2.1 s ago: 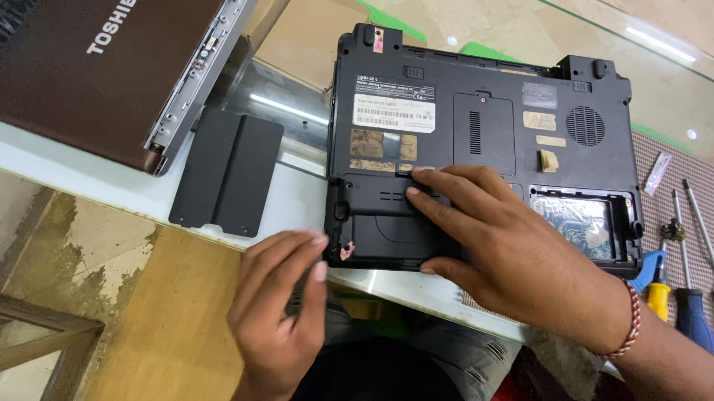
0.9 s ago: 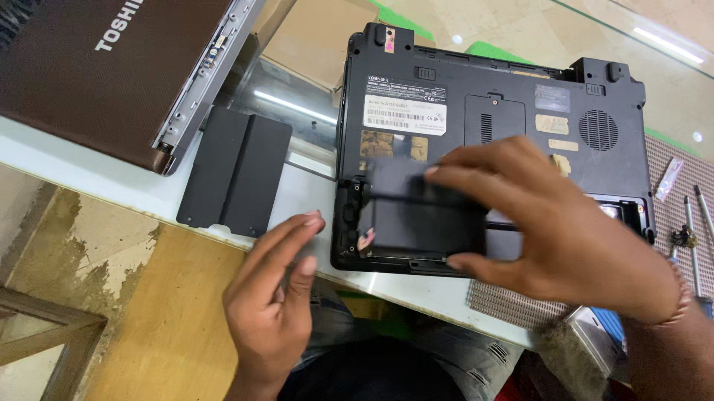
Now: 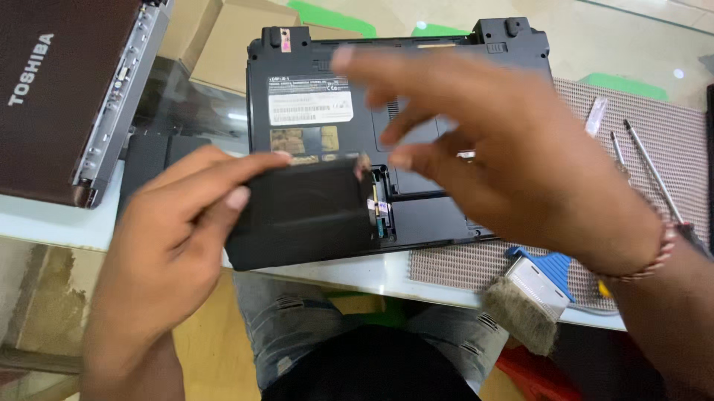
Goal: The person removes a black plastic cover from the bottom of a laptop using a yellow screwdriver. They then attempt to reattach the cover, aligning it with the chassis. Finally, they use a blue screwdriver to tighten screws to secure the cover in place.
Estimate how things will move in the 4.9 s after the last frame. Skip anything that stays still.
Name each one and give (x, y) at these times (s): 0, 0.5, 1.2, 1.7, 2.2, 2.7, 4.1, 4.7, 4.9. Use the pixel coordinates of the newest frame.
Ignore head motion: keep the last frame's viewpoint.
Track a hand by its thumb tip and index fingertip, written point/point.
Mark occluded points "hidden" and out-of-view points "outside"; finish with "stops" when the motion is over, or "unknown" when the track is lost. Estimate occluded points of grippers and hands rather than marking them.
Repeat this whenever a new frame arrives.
black vented plastic cover with pink sticker: (303, 208) (317, 204) (332, 202) (333, 206) (336, 201) (340, 201) (336, 175) (455, 100) (474, 128)
left hand: (238, 192)/(280, 160) (288, 182)/(304, 155) (345, 251)/(345, 188) (347, 250)/(345, 198) (352, 247)/(349, 195) (350, 248)/(353, 197) (351, 173)/(315, 138) (462, 136)/(458, 83) (474, 174)/(489, 102)
right hand: (408, 148)/(354, 84) (434, 169)/(412, 141) (440, 187)/(419, 161) (443, 189)/(424, 162) (436, 190)/(416, 163) (439, 190)/(421, 164) outside outside outside

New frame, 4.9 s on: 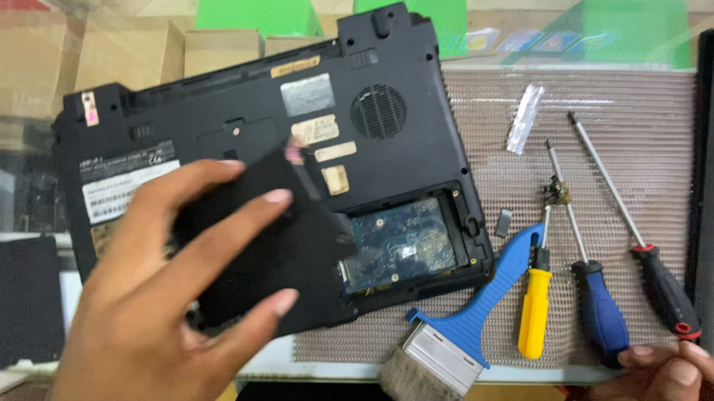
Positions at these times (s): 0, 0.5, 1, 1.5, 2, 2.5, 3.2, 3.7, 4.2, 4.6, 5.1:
black vented plastic cover with pink sticker: (268, 239) (364, 267) (413, 253) (414, 246) (411, 247) (415, 247) (410, 244) (403, 249) (404, 247) (398, 269) (402, 364)
left hand: (281, 297)/(279, 203) (378, 332)/(387, 244) (427, 307)/(434, 240) (429, 302)/(433, 242) (428, 298)/(432, 242) (432, 303)/(434, 244) (423, 306)/(425, 250) (421, 315)/(418, 255) (420, 307)/(426, 247) (414, 316)/(422, 241) (374, 388)/(337, 304)
right hand: (694, 378)/(690, 350) (693, 380)/(687, 346) (690, 376)/(690, 359) (686, 375)/(689, 360) (689, 375)/(688, 363) (686, 374)/(689, 362) (687, 377)/(690, 366) (688, 375)/(690, 364) (688, 377)/(692, 364) outside (503, 356)/(538, 294)

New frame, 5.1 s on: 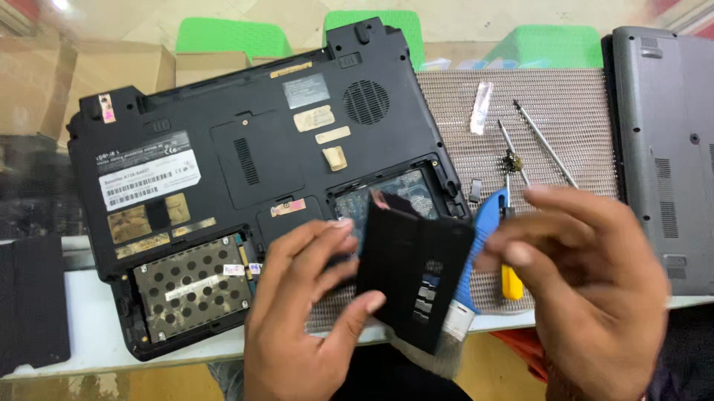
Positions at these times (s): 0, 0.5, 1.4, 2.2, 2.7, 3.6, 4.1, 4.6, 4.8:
black vented plastic cover with pink sticker: (411, 271) (408, 296) (394, 207) (380, 207) (379, 209) (388, 203) (388, 205) (391, 207) (394, 206)
left hand: (389, 299)/(355, 228) (343, 313)/(334, 256) (273, 252)/(279, 241) (301, 245)/(301, 231) (333, 262)/(324, 245) (337, 261)/(331, 226) (350, 258)/(330, 207) (352, 267)/(336, 214) (351, 270)/(337, 215)
right hand: (486, 259)/(505, 207) (410, 292)/(408, 237) (404, 265)/(370, 177) (395, 265)/(363, 192) (391, 263)/(361, 197) (439, 244)/(427, 187) (442, 247)/(424, 191) (447, 244)/(423, 189) (457, 249)/(435, 166)

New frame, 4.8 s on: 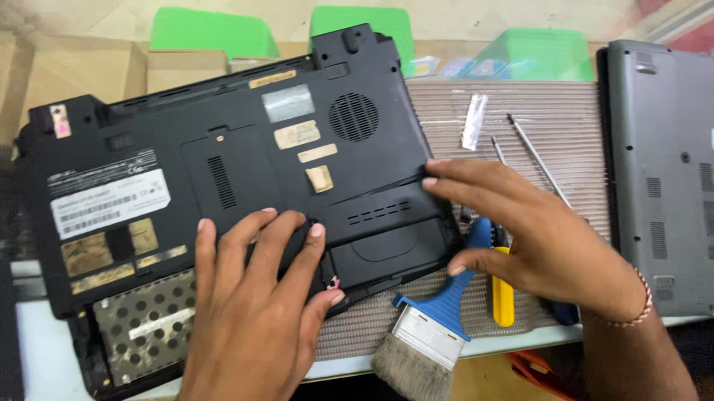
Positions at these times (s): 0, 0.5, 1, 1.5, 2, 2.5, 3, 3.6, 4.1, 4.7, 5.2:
black vented plastic cover with pink sticker: (382, 232) (382, 228) (383, 229) (385, 228) (384, 229) (379, 243) (348, 338) (140, 316) (114, 326) (107, 326) (118, 326)
left hand: (335, 300)/(319, 241) (341, 298)/(324, 241) (347, 302)/(327, 230) (350, 298)/(337, 225) (353, 306)/(338, 230) (361, 317)/(333, 245) outside/(250, 389) outside (82, 396)/(9, 357) (79, 394)/(14, 339) (85, 396)/(43, 329)
right hand: (449, 278)/(426, 190) (444, 266)/(427, 187) (444, 267)/(424, 188) (449, 260)/(422, 200) (451, 256)/(418, 206) (442, 294)/(407, 209) (433, 366)/(387, 275) (198, 370)/(135, 304) (196, 367)/(136, 304) (195, 366)/(130, 303) (204, 326)/(145, 295)

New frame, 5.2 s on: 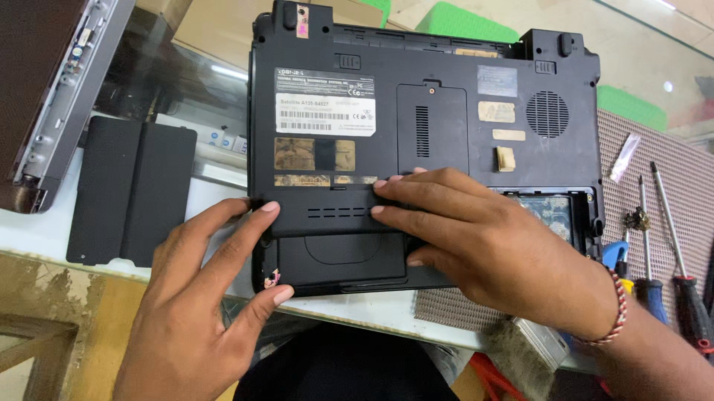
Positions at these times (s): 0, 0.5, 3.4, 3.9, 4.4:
black vented plastic cover with pink sticker: (337, 236) (339, 237) (336, 237) (345, 245) (368, 242)
left hand: (283, 290)/(270, 215) (297, 282)/(279, 217) unknown
right hand: (411, 263)/(379, 216) (395, 289)/(376, 223) (376, 246)/(358, 238) (383, 255)/(365, 241) (410, 275)/(381, 245)

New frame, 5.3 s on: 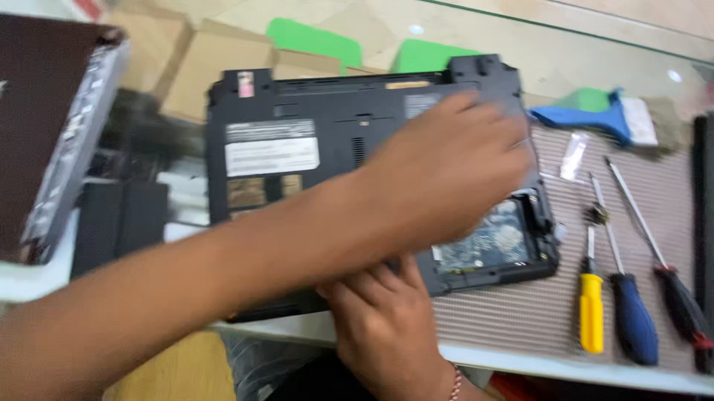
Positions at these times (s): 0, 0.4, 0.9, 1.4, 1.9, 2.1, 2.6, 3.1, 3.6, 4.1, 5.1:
black vented plastic cover with pink sticker: (296, 295) (290, 262) (286, 262) (302, 257) (295, 263) (299, 261) (301, 256) (306, 260) (306, 260) (306, 260) (301, 257)
left hand: (479, 182)/(494, 190) (311, 350)/(282, 254) (304, 333)/(282, 251) (316, 345)/(288, 249) (379, 377)/(353, 255) (381, 364)/(351, 248) (362, 305)/(352, 239) (341, 266)/(356, 224) (358, 245)/(391, 155) (346, 245)/(409, 147) (364, 325)/(359, 291)
right hand: (336, 294)/(323, 289) (337, 276)/(302, 259) (292, 323)/(311, 245) (334, 326)/(350, 255) (495, 327)/(504, 306) (530, 324)/(537, 309) (502, 303)/(506, 290) (435, 338)/(436, 309) (352, 326)/(346, 304) (353, 305)/(344, 300) (399, 291)/(388, 279)

